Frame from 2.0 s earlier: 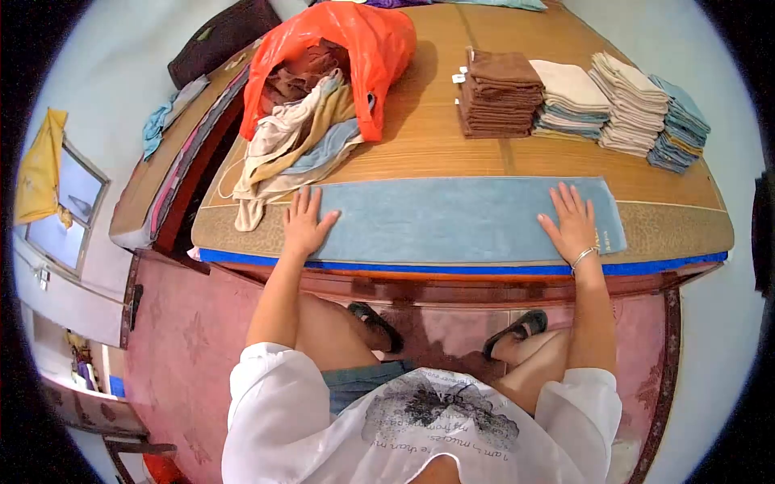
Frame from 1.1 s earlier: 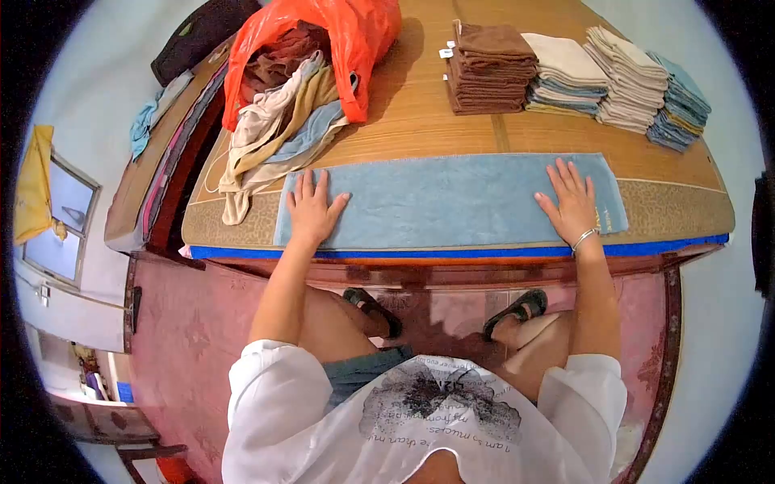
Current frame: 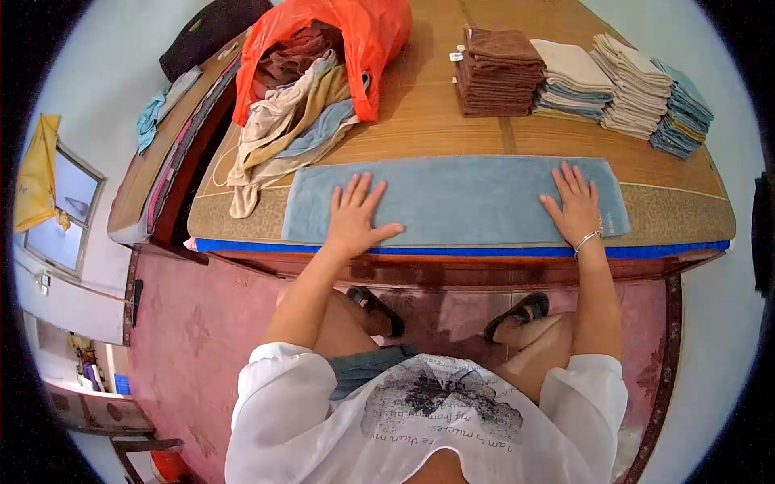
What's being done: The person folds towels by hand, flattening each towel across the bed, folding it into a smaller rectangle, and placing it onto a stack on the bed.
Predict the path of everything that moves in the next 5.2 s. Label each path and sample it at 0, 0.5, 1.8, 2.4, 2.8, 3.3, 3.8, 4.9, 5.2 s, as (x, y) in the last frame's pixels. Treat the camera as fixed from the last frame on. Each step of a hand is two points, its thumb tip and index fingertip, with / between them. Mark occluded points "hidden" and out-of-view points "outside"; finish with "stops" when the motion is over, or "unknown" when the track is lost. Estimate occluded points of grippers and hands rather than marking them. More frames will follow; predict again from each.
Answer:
light blue towel: (458, 201) (458, 201) (458, 201) (458, 201) (458, 201) (458, 201) (458, 198) (515, 200) (516, 189)
left hand: (389, 227)/(372, 182) (323, 198)/(299, 175) unknown

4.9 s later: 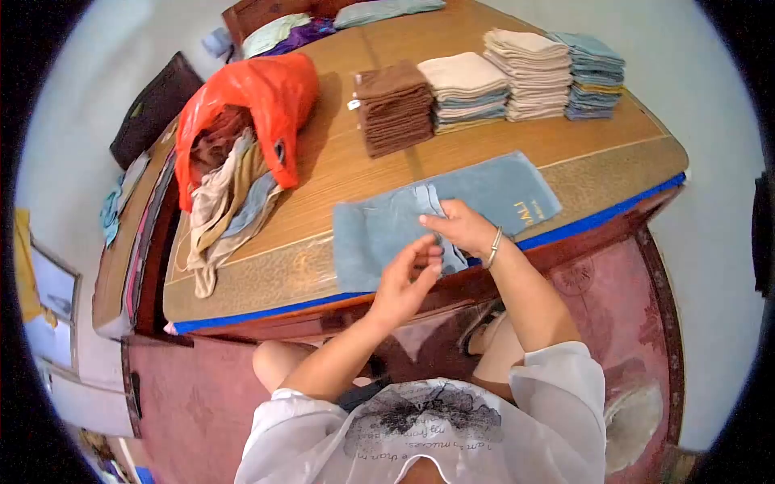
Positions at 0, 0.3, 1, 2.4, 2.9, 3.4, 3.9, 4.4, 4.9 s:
light blue towel: (442, 220) (443, 209) (429, 219) (429, 225) (427, 229) (394, 238) stops
left hand: (439, 269)/(436, 244) (478, 296)/(471, 257) (412, 282)/(390, 249) (429, 290)/(402, 256) (409, 315)/(392, 277) (417, 247)/(397, 209) (378, 230)/(353, 202) (378, 231)/(352, 204) (338, 226)/(318, 205)
right hand: (419, 216)/(421, 223) (486, 171)/(477, 167) (497, 187)/(499, 165) (460, 211)/(471, 183) (458, 214)/(470, 182) (457, 216)/(468, 184) (459, 215)/(472, 183) (433, 221)/(441, 190) (439, 199)/(451, 172)

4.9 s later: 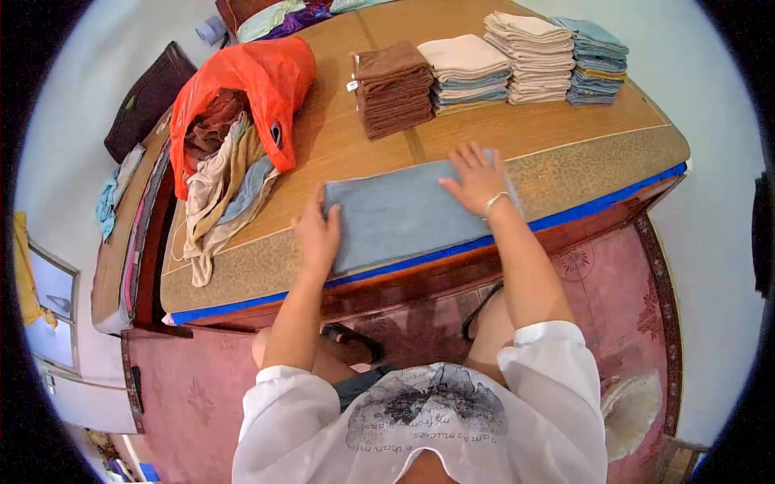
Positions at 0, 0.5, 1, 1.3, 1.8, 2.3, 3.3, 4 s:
left hand: (337, 209)/(317, 187) (368, 223)/(360, 196) unknown
right hand: (441, 180)/(452, 153) (399, 207)/(397, 175) (430, 228)/(436, 186) (437, 214)/(449, 171) (404, 251)/(397, 209) (413, 253)/(406, 203) unknown

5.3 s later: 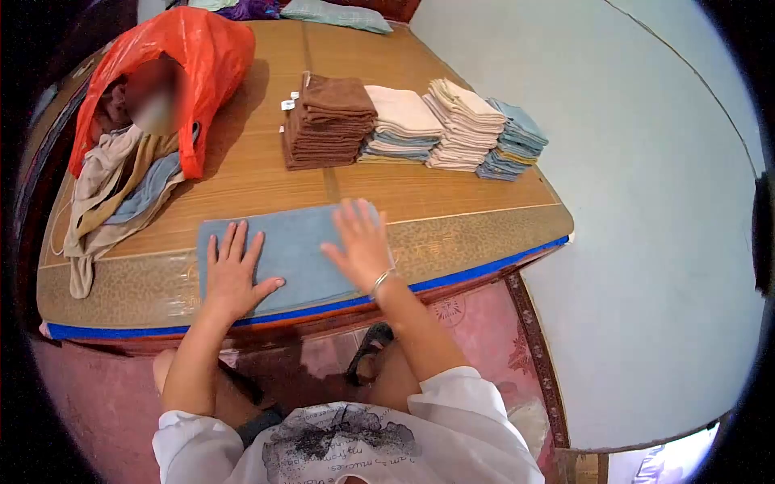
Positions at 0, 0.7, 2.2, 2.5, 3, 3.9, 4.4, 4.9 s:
light blue towel: (294, 260) (294, 260) (294, 260) (294, 260) (295, 257) (270, 255) (257, 258) (261, 256)
right hand: (323, 247)/(336, 212) (340, 244)/(357, 212) (306, 261)/(316, 221) unknown

